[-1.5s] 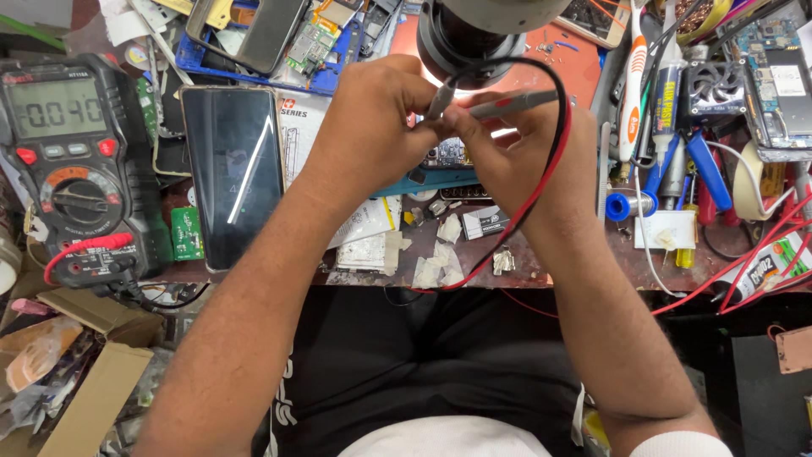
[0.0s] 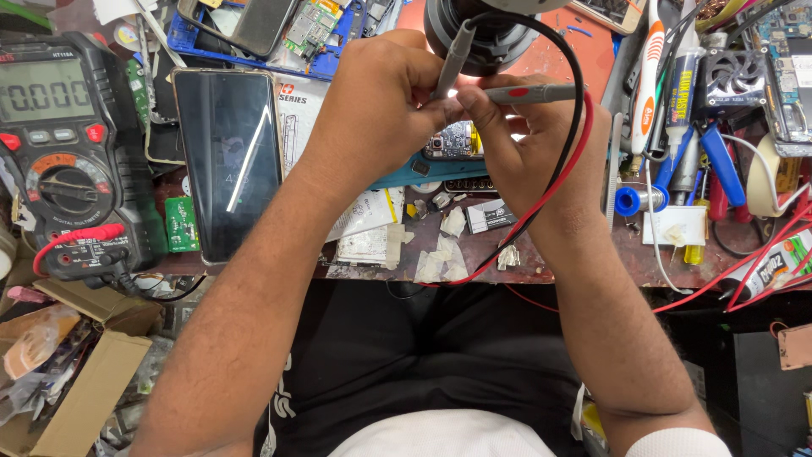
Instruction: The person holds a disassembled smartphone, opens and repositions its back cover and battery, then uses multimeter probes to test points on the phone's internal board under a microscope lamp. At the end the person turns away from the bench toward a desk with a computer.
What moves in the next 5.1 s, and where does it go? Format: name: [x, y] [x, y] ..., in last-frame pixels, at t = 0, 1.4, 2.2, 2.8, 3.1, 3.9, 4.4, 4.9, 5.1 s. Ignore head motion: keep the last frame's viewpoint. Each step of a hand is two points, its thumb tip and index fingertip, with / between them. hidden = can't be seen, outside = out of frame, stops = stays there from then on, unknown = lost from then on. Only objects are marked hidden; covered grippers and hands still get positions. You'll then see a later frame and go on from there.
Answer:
grey multimeter probe with red lead: [523, 94] [537, 84] [534, 84] [533, 83] [532, 84] [527, 79] [527, 74] [519, 86] [524, 83]
left hand: [472, 106]/[448, 95] [476, 109]/[460, 88] [471, 110]/[459, 88] [467, 110]/[459, 91] [468, 109]/[458, 90] [465, 110]/[453, 92] [466, 104]/[463, 86] [472, 106]/[466, 79] [472, 105]/[464, 86]
right hand: [461, 86]/[468, 75] [472, 84]/[480, 79] [470, 83]/[477, 78] [469, 83]/[473, 73] [467, 85]/[476, 80] [462, 83]/[477, 88] [459, 91]/[483, 87] [492, 108]/[513, 83] [479, 92]/[491, 82]

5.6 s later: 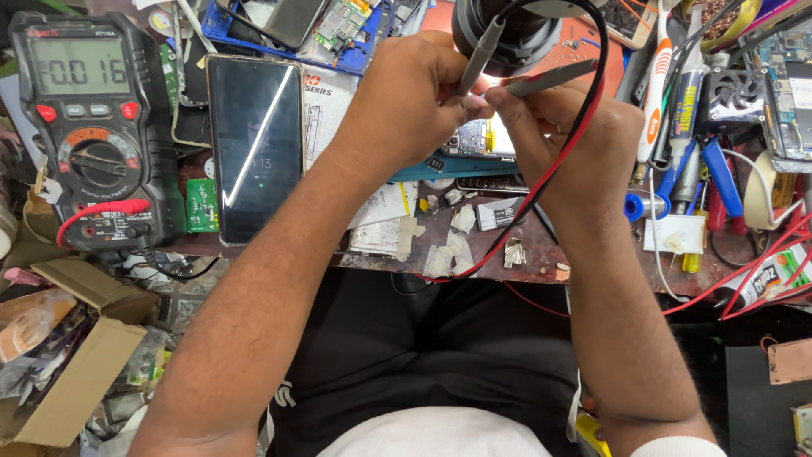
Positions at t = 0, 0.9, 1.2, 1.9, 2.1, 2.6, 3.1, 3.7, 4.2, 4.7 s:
right hand: [501, 91]/[511, 91] [489, 93]/[504, 84] [498, 91]/[516, 78] [506, 91]/[511, 84] [506, 88]/[516, 83] [505, 90]/[515, 92] [500, 88]/[513, 85] [497, 87]/[509, 79] [492, 85]/[504, 70] [533, 133]/[547, 85]

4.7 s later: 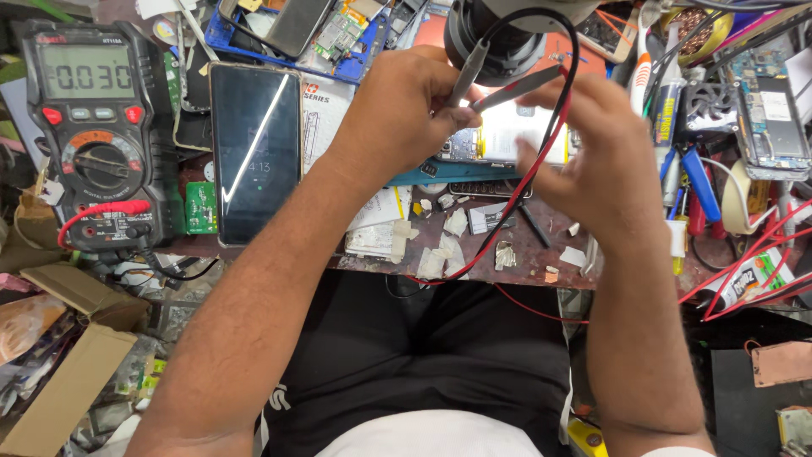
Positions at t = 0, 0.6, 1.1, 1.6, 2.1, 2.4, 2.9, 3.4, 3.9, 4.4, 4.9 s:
right hand: [521, 140]/[534, 95] [502, 167]/[508, 101] [505, 170]/[520, 127] [499, 170]/[512, 142] [497, 172]/[514, 145] [496, 171]/[515, 144] [495, 172]/[516, 146] [495, 171]/[514, 142] [497, 171]/[515, 141] [495, 170]/[489, 120] [498, 172]/[479, 146]

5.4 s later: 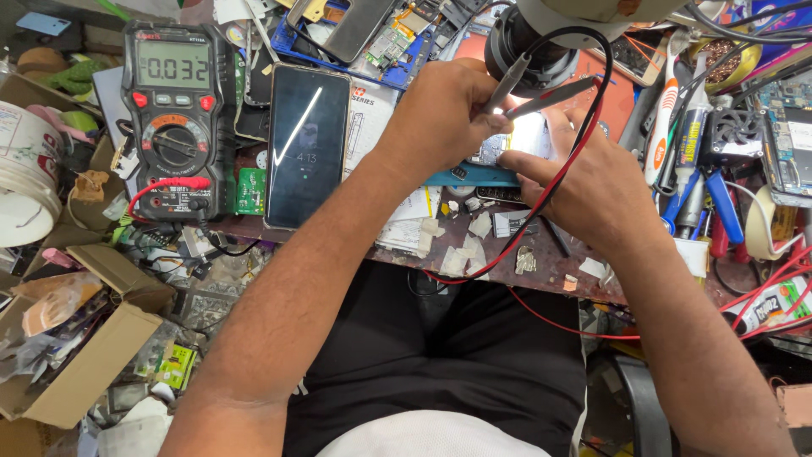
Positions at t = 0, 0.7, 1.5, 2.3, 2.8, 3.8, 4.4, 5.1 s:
right hand: [528, 183]/[506, 155] [530, 180]/[506, 155] [531, 181]/[507, 157] [531, 184]/[508, 159] [527, 182]/[512, 155] [521, 177]/[548, 118] [525, 168]/[551, 115] [540, 155]/[561, 104]

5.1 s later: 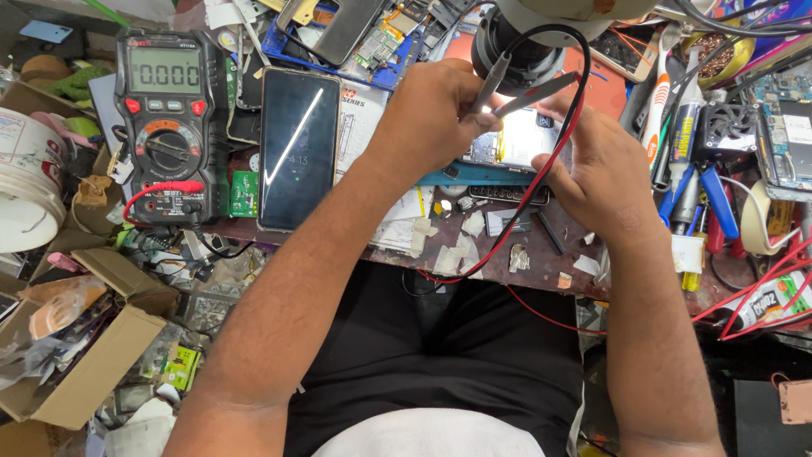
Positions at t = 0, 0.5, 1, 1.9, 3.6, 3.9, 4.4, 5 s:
grey multimeter probe with black lead: [491, 84] [493, 81] [491, 84] [488, 84] [438, 98] [451, 96] [473, 92] [470, 90]
grey multimeter probe with red lead: [537, 94] [538, 92] [538, 92] [534, 92] [419, 125] [453, 114] [518, 93] [516, 90]
disassembled smartphone with exposed battery: [515, 140] [515, 140] [514, 141] [512, 139] [495, 146] [502, 143] [503, 138] [510, 140]
left hand: [499, 121]/[500, 104] [500, 121]/[500, 103] [497, 122]/[497, 105] [486, 129]/[483, 108] [438, 140]/[443, 122] [466, 128]/[454, 115] [485, 125]/[480, 104] [488, 125]/[477, 107]
right hand: [531, 153]/[551, 102] [531, 152]/[552, 99] [526, 153]/[547, 100] [520, 154]/[547, 110] [482, 163]/[504, 98] [498, 164]/[517, 110] [498, 165]/[524, 109] [490, 185]/[523, 106]

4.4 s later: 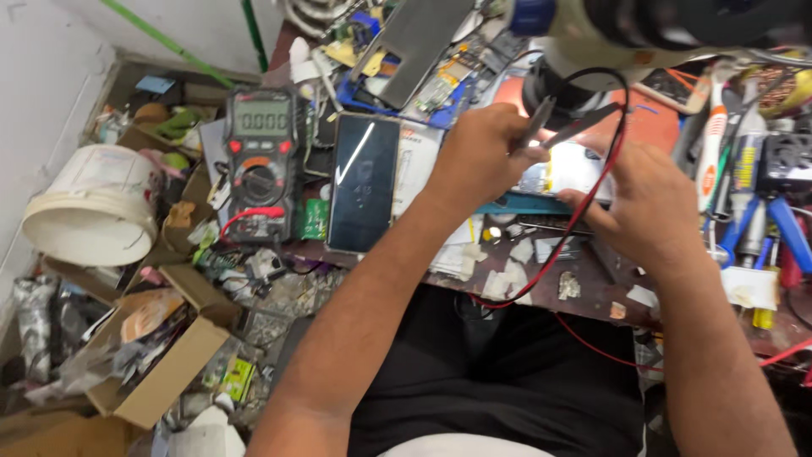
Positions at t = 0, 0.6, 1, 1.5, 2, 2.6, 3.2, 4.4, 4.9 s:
grey multimeter probe with black lead: [534, 127] [531, 126] [533, 122] [530, 126] [531, 124] [535, 122] [543, 118] [542, 119] [508, 226]
grey multimeter probe with red lead: [580, 127] [578, 125] [579, 123] [576, 125] [575, 124] [581, 122] [588, 120] [588, 121] [570, 247]
disassembled smartphone with exposed battery: [565, 170] [573, 173] [573, 172] [574, 173] [573, 172] [572, 171] [570, 173] [572, 171] [590, 170]
left hand: [546, 158]/[540, 138] [549, 158]/[538, 141] [550, 157]/[539, 141] [551, 158]/[541, 139] [549, 159]/[541, 142] [550, 157]/[539, 139] [553, 156]/[545, 135] [553, 155]/[544, 139] [525, 212]/[547, 194]
right hand: [559, 196]/[586, 142] [552, 216]/[586, 140] [557, 217]/[583, 145] [560, 207]/[587, 146] [571, 200]/[588, 148] [563, 197]/[593, 146] [564, 196]/[585, 144] [561, 201]/[585, 145] [562, 239]/[568, 172]

